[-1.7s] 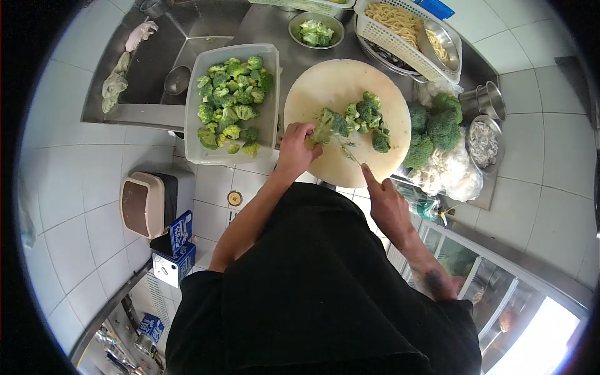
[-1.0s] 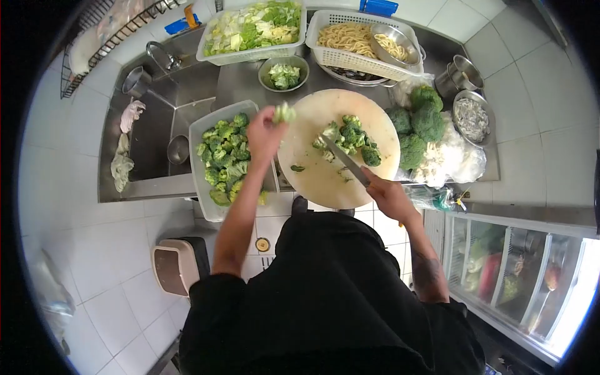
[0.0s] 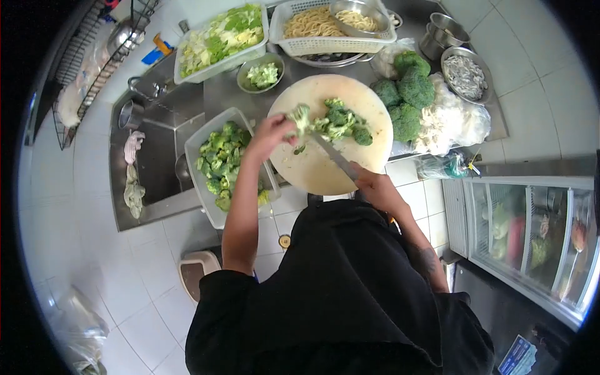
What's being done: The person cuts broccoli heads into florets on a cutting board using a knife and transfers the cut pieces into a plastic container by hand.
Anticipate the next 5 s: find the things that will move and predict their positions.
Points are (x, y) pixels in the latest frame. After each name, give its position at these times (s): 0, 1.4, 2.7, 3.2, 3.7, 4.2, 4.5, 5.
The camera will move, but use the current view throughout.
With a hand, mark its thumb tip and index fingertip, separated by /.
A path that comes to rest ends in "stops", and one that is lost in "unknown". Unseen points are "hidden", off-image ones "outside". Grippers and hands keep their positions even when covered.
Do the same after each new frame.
kitchen knife: (336, 157) (341, 166) (389, 157) (385, 159) (387, 159) (396, 150) (408, 157) (412, 157)
small broccoli crown: (299, 120) (310, 152) hidden hidden hidden hidden hidden hidden
handful of broccoli florets: (335, 124) (335, 124) (330, 125) (329, 126) (271, 138) hidden hidden hidden
handful of broccoli florets: hidden hidden hidden hidden (336, 117) (336, 117) (340, 111) (317, 110)
left hand: (292, 120)/(293, 120) (318, 162)/(302, 145) (336, 140)/(323, 115) (334, 139)/(329, 126) (266, 135)/(267, 126) (320, 139)/(317, 120) (340, 122)/(334, 97) (319, 120)/(317, 108)
right hand: (357, 181)/(350, 160) (363, 193)/(356, 170) (404, 193)/(404, 171) (401, 195)/(401, 172) (402, 195)/(403, 172) (410, 184)/(411, 162) (417, 192)/(420, 170) (420, 191)/(424, 170)

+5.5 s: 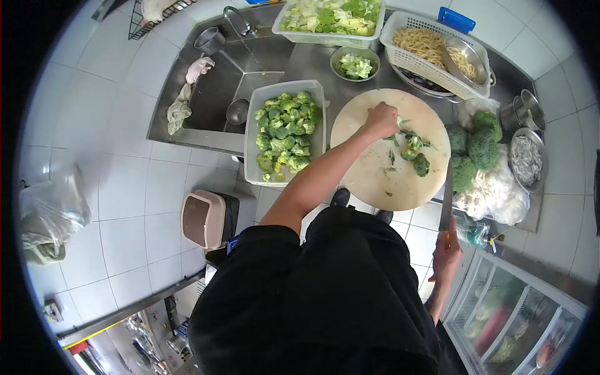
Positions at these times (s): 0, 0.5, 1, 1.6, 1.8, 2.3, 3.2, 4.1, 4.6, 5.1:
kitchen knife: (446, 202) (450, 201) (458, 209) (453, 199) (446, 196) (436, 186) (410, 181) (402, 171) (437, 171) (434, 179)
dark green broccoli floret: (421, 165) (421, 165) (424, 168) (422, 152) (391, 121) (309, 138) (381, 145) (380, 158) (368, 153) hidden
left hand: (392, 129)/(388, 123) (325, 129)/(321, 109) (426, 177)/(424, 145) (429, 160)/(424, 146) (404, 132)/(395, 123) (316, 119)/(310, 121) (383, 123)/(388, 139) (387, 136)/(375, 147) (312, 132)/(306, 143) (373, 162)/(371, 147)
right hand: (443, 236)/(454, 218) (443, 237)/(455, 220) (450, 240)/(462, 225) (447, 234)/(458, 216) (442, 230)/(452, 212) (437, 222)/(446, 204) (422, 229)/(424, 209) (411, 217)/(413, 197) (434, 213)/(441, 194) (434, 217)/(440, 198)

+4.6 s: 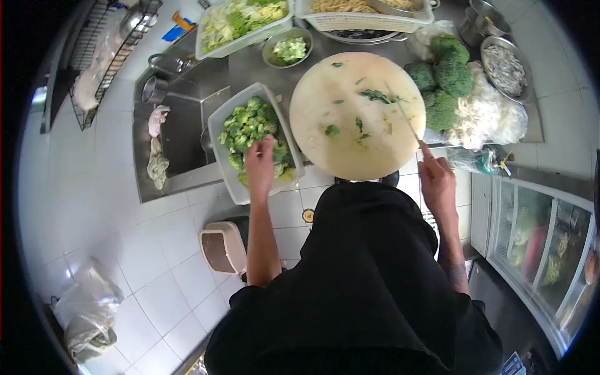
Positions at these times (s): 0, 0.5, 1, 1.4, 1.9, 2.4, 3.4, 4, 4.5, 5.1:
kitchen knife: (408, 120) (409, 129) (409, 150) (416, 153) (431, 154) (396, 145) (397, 133) (401, 134) (401, 133) (380, 137)
large broccoli head: (454, 76) (454, 76) (454, 76) (454, 80) (359, 87) (340, 109) stops
left hand: (268, 137)/(269, 148) (342, 137)/(333, 123) (352, 105)/(341, 85) (474, 72)/(448, 47) (354, 92)/(341, 69) (346, 113)/(322, 117) (347, 107)/(317, 97) (346, 107)/(323, 92) (344, 116)/(338, 87) (343, 115)/(338, 88)
right hand: (423, 166)/(422, 143) (426, 168)/(424, 146) (426, 190)/(425, 168) (427, 194)/(428, 171) (442, 200)/(444, 176) (417, 186)/(416, 158) (412, 179)/(410, 148) (421, 169)/(415, 144) (416, 173)/(416, 144) (399, 175)/(395, 145)

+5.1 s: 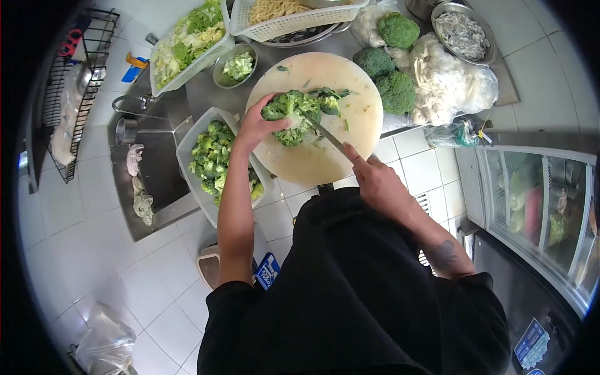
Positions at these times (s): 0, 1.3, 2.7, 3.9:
kitchen knife: (330, 138) (342, 106) (336, 145) (366, 129)
large broccoli head: (292, 117) (288, 116) (288, 131) (282, 135)
left hand: (291, 124)/(283, 96) (285, 120)/(272, 104) (293, 131)/(268, 126) (278, 137)/(247, 118)
right hand: (358, 172)/(348, 142) (362, 162)/(362, 129) (362, 178)/(353, 149) (390, 163)/(381, 136)

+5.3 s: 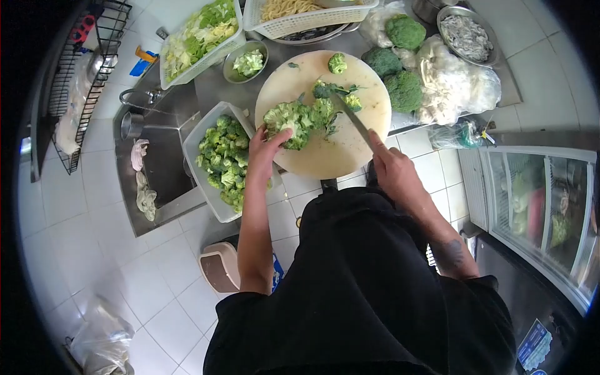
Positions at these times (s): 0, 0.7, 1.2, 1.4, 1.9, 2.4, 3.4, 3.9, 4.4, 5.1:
kitchen knife: (356, 122) (347, 129) (345, 133) (326, 110) (349, 129) (341, 137) (327, 109) (346, 123) (312, 144) (336, 138)
left hand: (289, 130)/(278, 121) (286, 133)/(278, 119) (284, 132)/(276, 117) (283, 131)/(275, 117) (287, 133)/(271, 113) (284, 120)/(262, 124) (274, 131)/(260, 123) (266, 126)/(259, 124) (268, 126)/(265, 129) (280, 141)/(266, 126)
right hand: (376, 159)/(370, 131) (375, 164)/(365, 136) (374, 167)/(366, 137) (359, 163)/(353, 130) (372, 162)/(366, 137) (366, 171)/(360, 142) (358, 153)/(351, 121) (367, 156)/(362, 129) (340, 172)/(329, 147) (358, 166)/(345, 142)

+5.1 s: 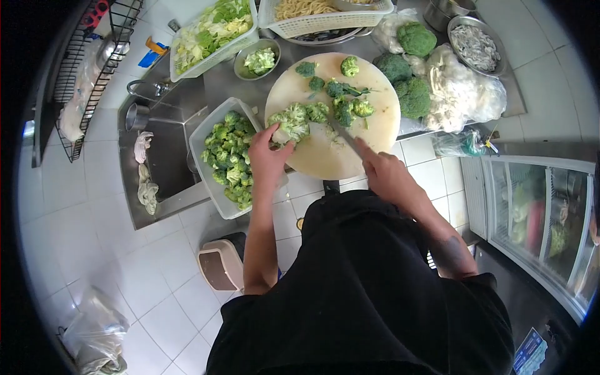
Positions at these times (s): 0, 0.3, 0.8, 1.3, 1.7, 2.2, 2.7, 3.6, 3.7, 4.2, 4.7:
kitchen knife: (348, 139) (326, 143) (323, 143) (350, 117) (324, 144) (303, 140) (292, 139) (312, 143) (312, 143) (347, 146) (345, 139)
left hand: (291, 140)/(278, 124) (285, 140)/(270, 123) (284, 134)/(269, 124) (273, 136)/(261, 125) (285, 150)/(275, 147) (284, 146)/(275, 138) (287, 147)/(280, 147) (256, 80)/(242, 67) (282, 114)/(278, 77) (295, 135)/(289, 128) (290, 142)/(282, 131)
right hand: (368, 168)/(356, 143) (357, 170)/(344, 144) (344, 173)/(336, 144) (373, 153)/(369, 127) (359, 175)/(343, 146) (348, 165)/(322, 140) (323, 163)/(302, 135) (347, 170)/(333, 146) (348, 170)/(334, 146) (380, 179)/(370, 153) (367, 165)/(355, 141)

